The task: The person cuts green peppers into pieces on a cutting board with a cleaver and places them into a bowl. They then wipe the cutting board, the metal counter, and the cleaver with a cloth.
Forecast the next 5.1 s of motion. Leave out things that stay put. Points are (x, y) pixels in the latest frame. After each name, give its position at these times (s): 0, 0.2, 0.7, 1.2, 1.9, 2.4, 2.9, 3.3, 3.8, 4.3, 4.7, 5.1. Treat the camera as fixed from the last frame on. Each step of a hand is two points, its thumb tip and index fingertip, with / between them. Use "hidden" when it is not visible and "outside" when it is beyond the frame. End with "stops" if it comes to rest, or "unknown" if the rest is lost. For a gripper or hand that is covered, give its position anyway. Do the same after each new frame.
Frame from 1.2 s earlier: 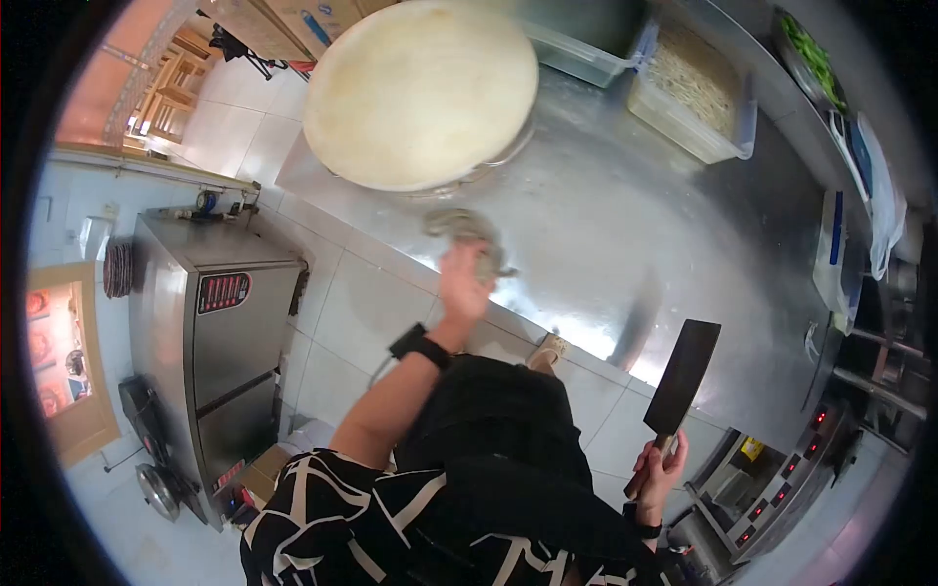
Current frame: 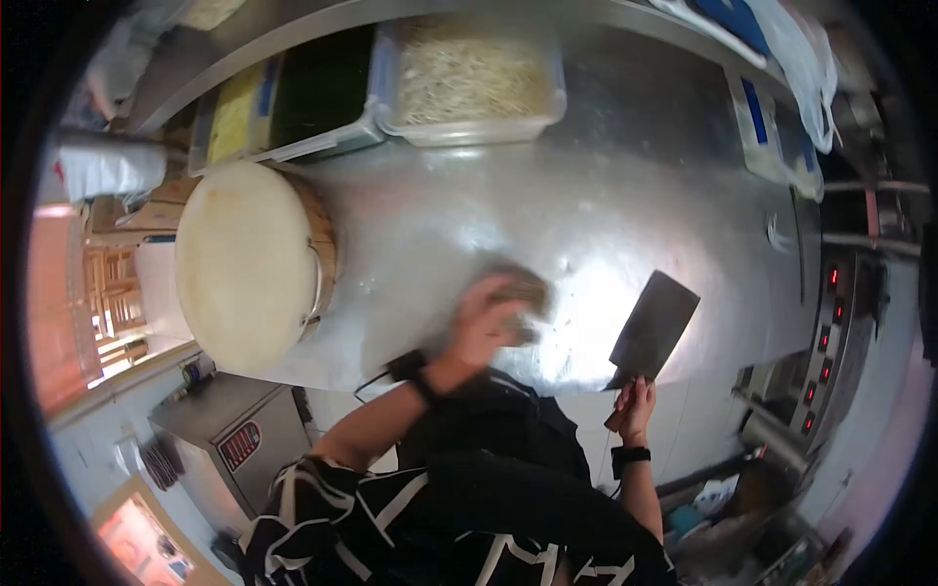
gray-brown wiping cloth: (520, 299) (364, 334) (605, 308) (631, 141) (722, 270) (492, 382) (713, 332) (734, 323) (750, 357) (620, 559) outside outside
cleaver with wooden handle: (651, 335) (657, 359) (618, 350) (734, 345) (761, 333) (734, 350) (704, 353) (783, 359) (793, 330) (671, 504) outside outside
left hand: (504, 328)/(513, 301) (389, 343)/(375, 312) (596, 348)/(619, 330) (642, 138)/(643, 109) (725, 288)/(743, 278) (509, 383)/(496, 366) (707, 341)/(720, 321) (734, 347)/(742, 328) (741, 376)/(752, 364) (625, 559)/(608, 558) outside outside
right hand: (641, 378)/(636, 383) (643, 398)/(636, 405) (597, 392)/(594, 400) (720, 380)/(711, 388) (755, 364)/(748, 373) (727, 383)/(720, 393) (702, 391)/(698, 399) (773, 387)/(768, 394) (794, 364)/(792, 368) (704, 498)/(698, 495) outside outside

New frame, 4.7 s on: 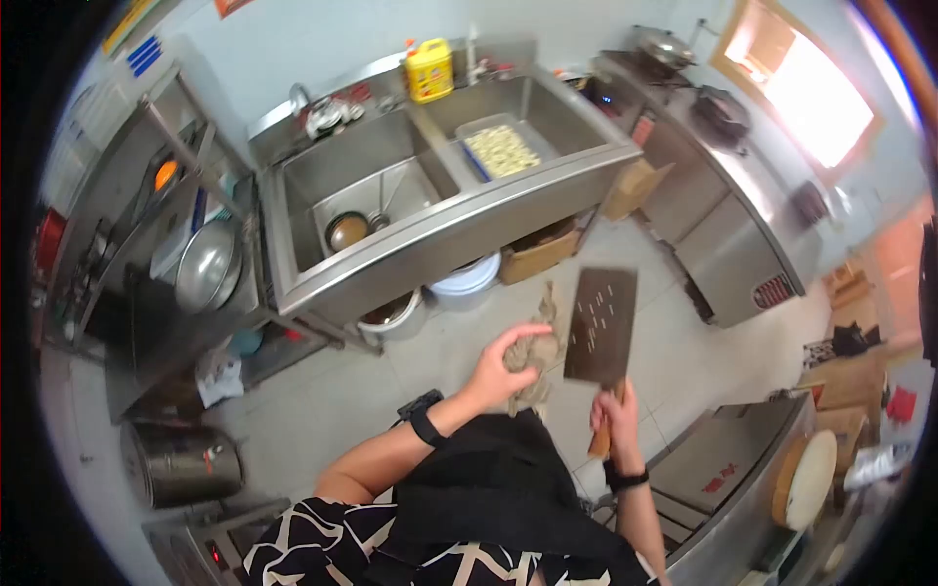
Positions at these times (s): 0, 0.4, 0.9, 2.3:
gray-brown wiping cloth: (533, 353) (468, 169) (322, 156) (679, 348)
cleaver with wooden handle: (601, 335) (441, 148) (416, 146) outside
left hand: (537, 375)/(550, 340) (482, 203)/(488, 166) (337, 151)/(331, 133) (694, 318)/(699, 329)
right hand: (603, 400)/(606, 390) (499, 214)/(489, 200) (457, 170)/(437, 155) outside

